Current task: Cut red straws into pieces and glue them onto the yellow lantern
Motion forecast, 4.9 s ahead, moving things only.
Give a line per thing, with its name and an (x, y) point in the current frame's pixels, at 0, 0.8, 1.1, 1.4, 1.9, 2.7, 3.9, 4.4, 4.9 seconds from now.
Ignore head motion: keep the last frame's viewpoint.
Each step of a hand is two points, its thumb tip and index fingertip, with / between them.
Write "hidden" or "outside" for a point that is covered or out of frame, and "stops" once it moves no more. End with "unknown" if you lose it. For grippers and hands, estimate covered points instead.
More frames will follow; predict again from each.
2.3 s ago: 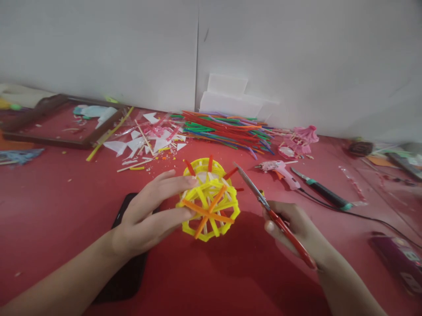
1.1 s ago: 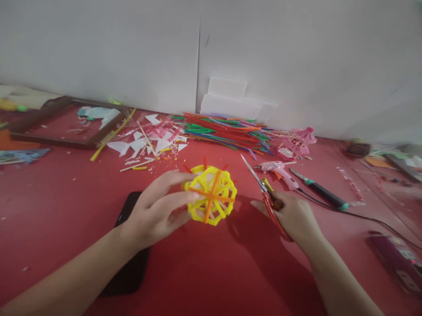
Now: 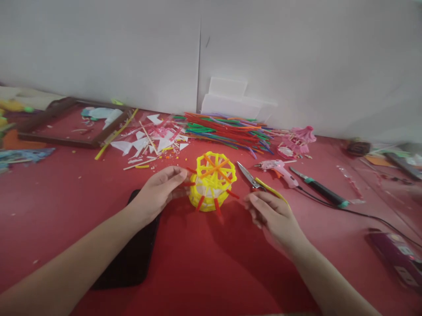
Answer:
left hand: (192, 174)/(188, 177) (195, 181)/(196, 182) (194, 180)/(194, 181) (181, 174)/(182, 172) (215, 218)/(227, 213) (212, 208)/(222, 211) (203, 201)/(205, 198) (205, 200)/(215, 196) (208, 197)/(215, 195)
right hand: (250, 194)/(245, 203) (236, 204)/(236, 210) (233, 208)/(233, 211) (234, 215)/(230, 211) (237, 223)/(223, 218) (232, 220)/(222, 220) (243, 202)/(241, 199) (225, 208)/(221, 207) (225, 209)/(218, 210)

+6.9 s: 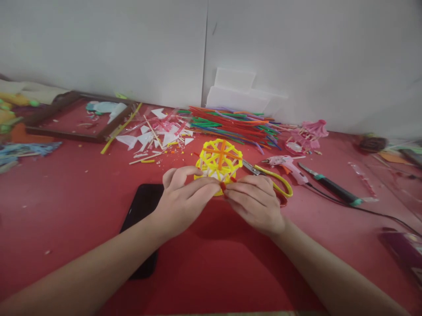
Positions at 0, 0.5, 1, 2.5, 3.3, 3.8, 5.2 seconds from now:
left hand: (211, 187)/(219, 191) (214, 190)/(224, 190) (214, 191)/(225, 190) (216, 190)/(225, 192) (215, 191)/(224, 195) (215, 193)/(223, 196) (218, 194)/(224, 196)
right hand: (228, 197)/(224, 196) (227, 200)/(225, 202) (226, 202)/(224, 205) (227, 203)/(222, 206) (230, 206)/(221, 207) (228, 209)/(223, 211) (229, 208)/(225, 217)

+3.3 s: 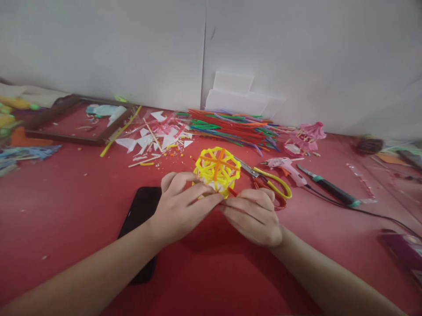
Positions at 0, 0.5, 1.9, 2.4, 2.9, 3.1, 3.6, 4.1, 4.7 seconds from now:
left hand: (214, 194)/(223, 197) (214, 195)/(222, 198) (217, 197)/(222, 199) (217, 196)/(221, 198) (216, 196)/(222, 198) (215, 196)/(222, 198) (206, 189)/(214, 191) (208, 197)/(221, 195) (208, 198)/(227, 191)
right hand: (229, 209)/(220, 210) (227, 212)/(222, 214) (228, 210)/(224, 220) (231, 208)/(222, 213) (229, 208)/(223, 211) (231, 211)/(226, 212) (231, 202)/(230, 195) (230, 201)/(229, 201) (232, 201)/(231, 205)

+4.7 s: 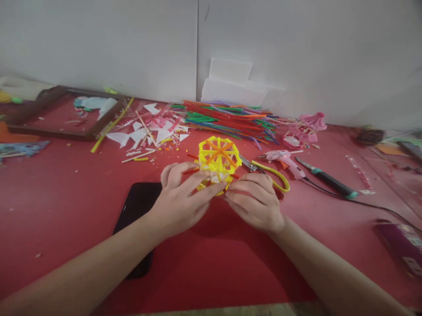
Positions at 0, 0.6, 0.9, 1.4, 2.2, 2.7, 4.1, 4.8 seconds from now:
scissors with red and yellow handles: (260, 169) (260, 169) (260, 169) (260, 169) (260, 169) (260, 169) (258, 171) (246, 156)
left hand: (204, 193)/(223, 185) (203, 193)/(223, 185) (201, 191)/(212, 179) (206, 189)/(201, 178) (205, 188)/(204, 180) (205, 187)/(199, 181) (190, 174)/(182, 151) (174, 167)/(171, 145)
right hand: (229, 196)/(228, 200) (238, 193)/(230, 191) (237, 186)/(233, 177) (227, 194)/(226, 191) (236, 192)/(224, 195) (237, 189)/(234, 176) (273, 188)/(272, 188) (255, 174)/(258, 169)

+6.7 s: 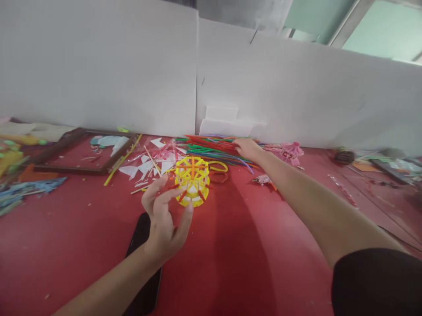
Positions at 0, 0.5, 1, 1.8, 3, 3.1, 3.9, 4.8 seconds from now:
bunch of red straws: hidden (251, 133) (221, 236) (216, 246) (220, 245) (222, 245) (216, 249) (220, 250)
left hand: (188, 204)/(184, 193) (208, 236)/(214, 210) (228, 210)/(231, 219) (229, 216)/(232, 228) (226, 221)/(234, 230) (227, 222)/(234, 232) (228, 218)/(233, 227) (228, 219)/(230, 229)
right hand: (232, 150)/(231, 144) (247, 138)/(239, 137) (216, 234)/(216, 245) (230, 211)/(227, 193) (233, 200)/(233, 206) (234, 198)/(235, 204) (230, 205)/(230, 201) (226, 212)/(225, 205)

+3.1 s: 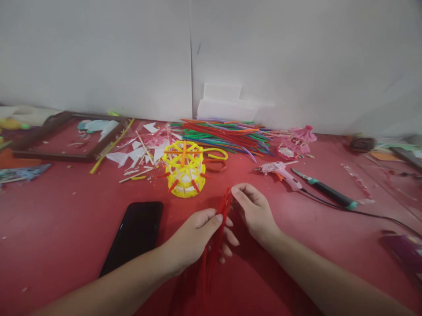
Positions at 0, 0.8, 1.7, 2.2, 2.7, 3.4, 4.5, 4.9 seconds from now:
bunch of red straws: (215, 241) (208, 244) (212, 246) (214, 248) (214, 250) (213, 253) (205, 251) (201, 253)
left hand: (223, 215)/(230, 227) (223, 211)/(229, 220) (223, 212)/(225, 223) (222, 213)/(226, 226) (226, 213)/(229, 226) (231, 222)/(227, 240) (224, 219)/(223, 230) (227, 223)/(221, 228)
right hand: (231, 189)/(232, 196) (227, 197)/(227, 192) (221, 205)/(220, 197) (221, 207)/(217, 196) (220, 205)/(221, 214) (221, 209)/(217, 211) (225, 204)/(227, 210) (227, 206)/(227, 210)

